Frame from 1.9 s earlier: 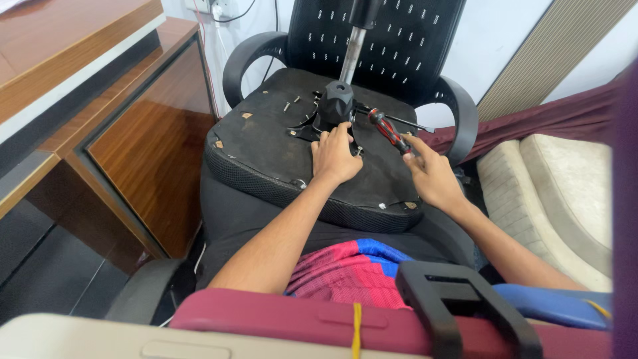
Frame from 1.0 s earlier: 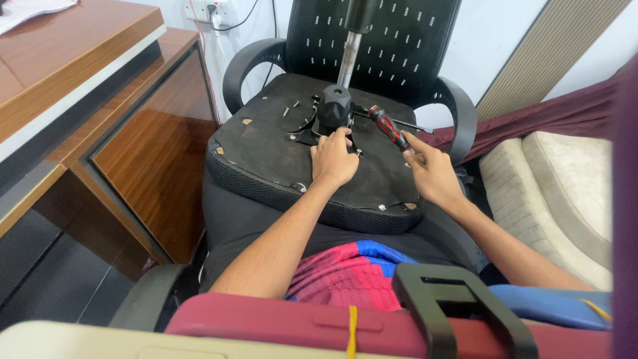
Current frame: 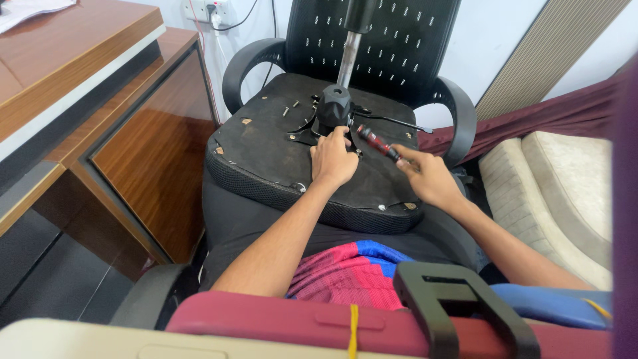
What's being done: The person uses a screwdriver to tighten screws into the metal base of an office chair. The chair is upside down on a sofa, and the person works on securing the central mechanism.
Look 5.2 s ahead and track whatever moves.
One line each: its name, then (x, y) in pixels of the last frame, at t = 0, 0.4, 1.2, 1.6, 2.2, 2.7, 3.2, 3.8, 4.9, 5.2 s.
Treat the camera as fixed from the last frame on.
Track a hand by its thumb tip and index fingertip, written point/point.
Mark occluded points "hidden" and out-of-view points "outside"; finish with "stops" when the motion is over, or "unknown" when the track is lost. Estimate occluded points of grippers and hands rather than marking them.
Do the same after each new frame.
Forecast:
left hand: (350, 155)/(347, 131) (350, 155)/(346, 130) (349, 156)/(345, 129) (349, 155)/(345, 128) (356, 156)/(357, 145) (361, 156)/(358, 152) (348, 153)/(352, 150) (345, 152)/(351, 148) (362, 154)/(355, 153) (358, 157)/(355, 154)
right hand: (400, 164)/(395, 145) (397, 172)/(392, 154) (398, 163)/(393, 144) (395, 173)/(391, 155) (407, 154)/(403, 163) (403, 159)/(397, 173) (393, 160)/(394, 137) (386, 168)/(384, 146) stops

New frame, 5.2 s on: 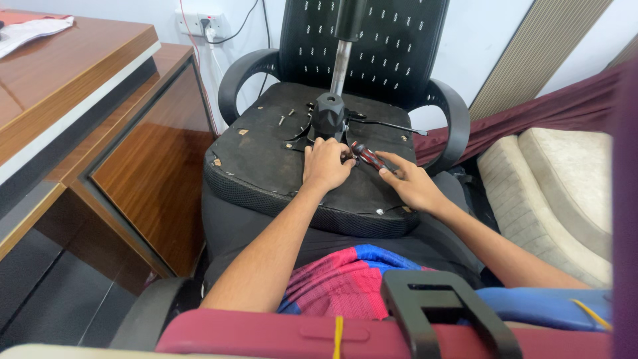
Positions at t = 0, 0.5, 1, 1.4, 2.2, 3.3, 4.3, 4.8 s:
red and black screwdriver: (378, 164) (378, 164) (380, 165) (380, 165) (382, 161) (384, 162) (385, 152) (375, 165)
left hand: (353, 163)/(350, 160) (342, 159)/(348, 157) (342, 158)/(349, 160) (343, 158)/(349, 154) (343, 157)/(350, 155) (346, 160)/(352, 157) (337, 156)/(345, 153) (336, 157)/(344, 152)
right hand: (382, 173)/(379, 152) (381, 174)/(378, 156) (381, 173)/(378, 155) (382, 174)/(379, 156) (384, 172)/(383, 154) (384, 172)/(386, 172) (389, 162)/(392, 144) (379, 173)/(376, 155)

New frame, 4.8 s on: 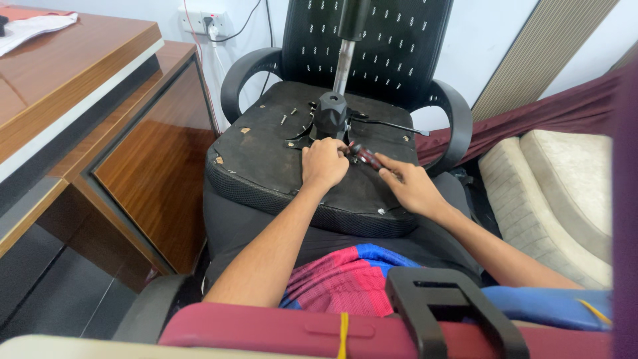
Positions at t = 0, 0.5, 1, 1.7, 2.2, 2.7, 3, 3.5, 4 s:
red and black screwdriver: (378, 165) (379, 163) (377, 165) (377, 164) (377, 167) (382, 152) (378, 165) (402, 122) (396, 115)
right hand: (382, 173)/(379, 154) (388, 174)/(384, 157) (384, 173)/(379, 155) (381, 171)/(376, 153) (387, 176)/(381, 159) (387, 162)/(385, 140) (383, 169)/(378, 153) (394, 125)/(388, 130) (388, 118)/(394, 109)

